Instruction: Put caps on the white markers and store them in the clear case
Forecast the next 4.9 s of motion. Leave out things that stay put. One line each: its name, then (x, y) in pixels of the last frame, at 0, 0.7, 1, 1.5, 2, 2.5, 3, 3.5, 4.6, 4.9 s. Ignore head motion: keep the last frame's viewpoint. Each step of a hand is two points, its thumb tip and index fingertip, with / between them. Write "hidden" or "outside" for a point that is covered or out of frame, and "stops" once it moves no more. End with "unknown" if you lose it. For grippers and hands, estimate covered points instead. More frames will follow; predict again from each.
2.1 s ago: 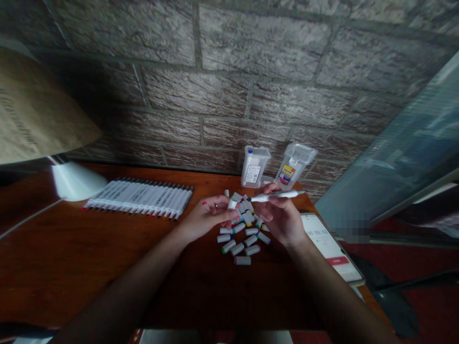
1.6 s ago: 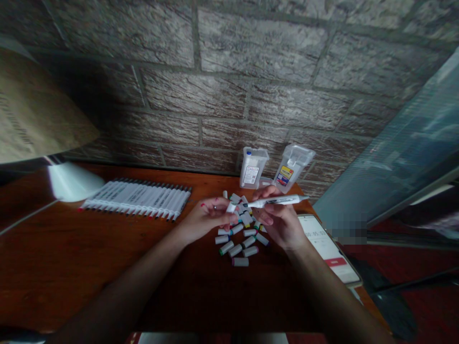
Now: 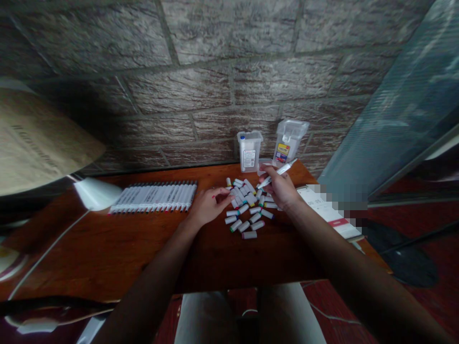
white marker with teal tips: (276, 174) (271, 177) (274, 179) (273, 179) (274, 179) (274, 179) (262, 190) (255, 193) (254, 177) (253, 181)
white cap with teal end: (232, 213) (232, 213) (232, 213) (232, 213) (232, 213) (231, 215) (230, 187) (225, 185) (224, 184) (229, 189)
left hand: (233, 198)/(233, 198) (236, 202)/(236, 201) (238, 208)/(236, 208) (236, 202)/(235, 204) (235, 208)/(235, 209) (235, 218)/(235, 217) (229, 192)/(229, 188) (226, 188)/(228, 184) (227, 190)/(222, 182) (232, 196)/(227, 188)
right hand: (260, 168)/(261, 171) (255, 172)/(257, 176) (261, 168)/(260, 173) (260, 167)/(259, 173) (261, 167)/(260, 172) (261, 167)/(260, 172) (245, 187)/(246, 189) (237, 197)/(244, 209) (248, 178)/(248, 177) (243, 184)/(242, 180)

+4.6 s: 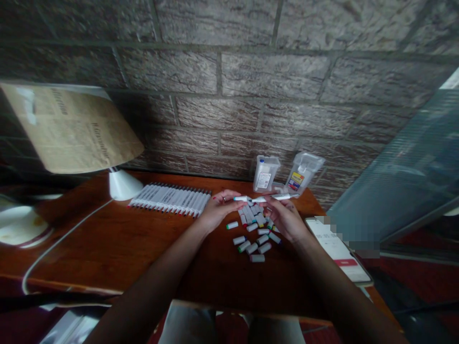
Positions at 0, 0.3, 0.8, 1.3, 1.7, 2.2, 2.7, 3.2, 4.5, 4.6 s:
white marker with teal tips: (271, 198) (269, 201) (267, 201) (268, 207) (272, 195) (267, 197) (272, 200) (272, 199) (260, 204) (260, 205)
white cap with teal end: (241, 199) (244, 204) (245, 205) (247, 210) hidden hidden hidden hidden (249, 217) (250, 217)
left hand: (244, 205)/(239, 196) (248, 211)/(243, 202) (249, 211)/(246, 203) (250, 215)/(251, 213) (253, 216)/(251, 201) (244, 202)/(242, 194) (246, 218)/(241, 221) (240, 232)/(233, 229) (250, 209)/(243, 220) (250, 209)/(244, 220)
right hand: (266, 198)/(265, 196) (260, 202)/(258, 198) (258, 201)/(254, 202) (249, 210)/(248, 207) (264, 195)/(262, 210) (266, 194)/(258, 194) (274, 189)/(261, 195) (275, 189)/(262, 200) (261, 201)/(261, 201) (260, 201)/(260, 202)

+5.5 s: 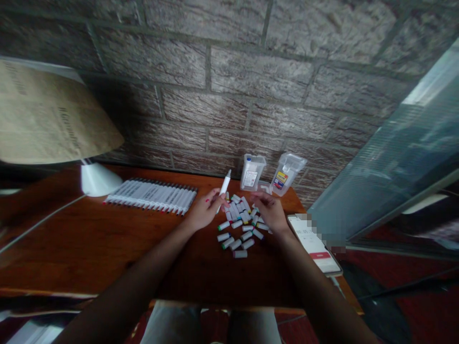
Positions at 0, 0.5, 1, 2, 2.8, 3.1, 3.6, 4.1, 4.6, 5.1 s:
white marker with teal tips: (224, 189) (220, 192) (226, 197) (225, 200) (226, 200) (227, 202) (232, 204) (235, 203) (241, 198) (243, 197)
white cap with teal end: hidden hidden hidden (256, 192) (254, 194) (249, 197) (251, 200) (253, 195) (256, 187) (259, 183)
left hand: (225, 196)/(226, 199) (221, 197)/(221, 198) (228, 202)/(229, 201) (228, 204)/(228, 200) (229, 204)/(229, 198) (229, 206)/(231, 200) (234, 211)/(236, 205) (234, 208)/(235, 208) stops
right hand: (251, 197)/(248, 195) (254, 206)/(251, 206) (253, 209)/(249, 206) (256, 196)/(258, 185) (257, 192)/(257, 186) (248, 200)/(248, 191) (240, 208)/(239, 198) (242, 203)/(243, 195) (241, 204)/(241, 195) (246, 198)/(248, 191)

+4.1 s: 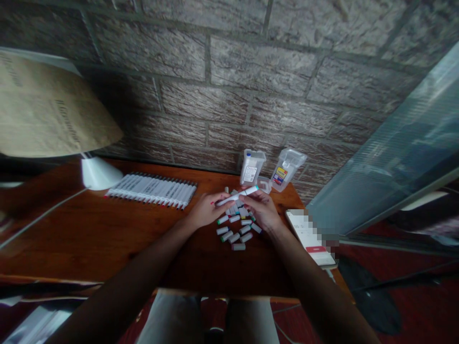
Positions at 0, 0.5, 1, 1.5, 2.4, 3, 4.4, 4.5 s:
white marker with teal tips: (234, 198) (240, 192) (242, 191) (242, 192) (248, 195) (265, 198) (266, 207) (267, 208)
white cap with teal end: hidden hidden hidden hidden hidden (247, 207) (254, 224) (254, 224)
white cap with teal end: (252, 190) (255, 182) (258, 178) (257, 181) (264, 186) (284, 186) (279, 189) (279, 190)
right hand: (240, 198)/(242, 190) (240, 198)/(240, 189) (245, 193)/(247, 185) (248, 191)/(250, 187) (275, 178)/(251, 191) (294, 179)/(277, 197) stops

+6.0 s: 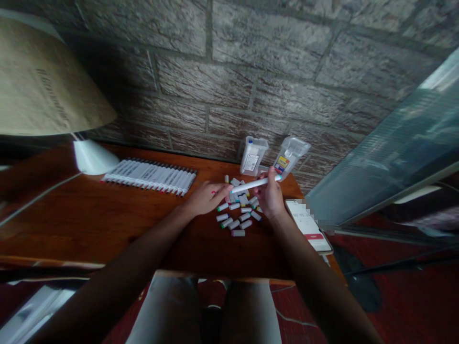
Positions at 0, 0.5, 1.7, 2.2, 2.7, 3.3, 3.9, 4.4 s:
white marker with teal tips: (255, 183) (250, 180) (248, 185) (248, 184) (248, 177) (269, 129) (251, 152) (252, 155)
white cap with teal end: (237, 190) (230, 187) (226, 189) (226, 189) (230, 186) hidden hidden hidden
white cap with teal end: (276, 178) (270, 175) (270, 182) (270, 181) (265, 167) (283, 116) (254, 140) hidden
left hand: (232, 188)/(229, 202) (232, 192)/(233, 187) (233, 192)/(233, 188) (233, 193)/(233, 188) (233, 191)/(233, 191) (228, 187)/(227, 193) stops
right hand: (271, 166)/(262, 179) (249, 180)/(254, 176) (245, 189)/(248, 181) (245, 189)/(249, 179) (251, 178)/(254, 172) (266, 122)/(279, 112) (253, 143)/(254, 145) (256, 143)/(254, 143)

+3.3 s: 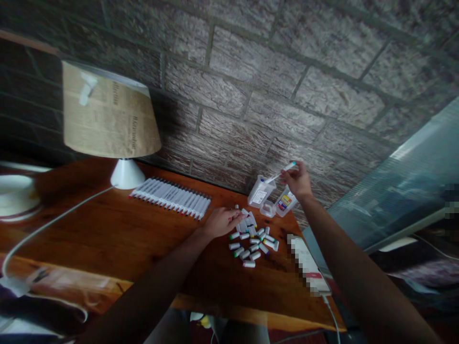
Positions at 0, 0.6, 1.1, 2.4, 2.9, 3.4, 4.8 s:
white marker with teal tips: (279, 174) (260, 188) stops
white cap with teal end: (290, 166) (264, 178) hidden (267, 184) stops
white marker with dark tips: (204, 208) (204, 208) (204, 208) hidden hidden (218, 210) (222, 226)
left hand: (243, 217)/(240, 222) (244, 217)/(239, 222) (242, 216)/(238, 222) (231, 210)/(228, 211) (224, 213)/(224, 203) (221, 211)/(219, 210) (231, 215)/(224, 212)
right hand: (278, 169)/(287, 163) (263, 182)/(264, 183) (266, 182)/(264, 181) (251, 215)/(249, 223) (253, 215)/(251, 221) (252, 214)/(250, 222) (246, 223)/(246, 225)

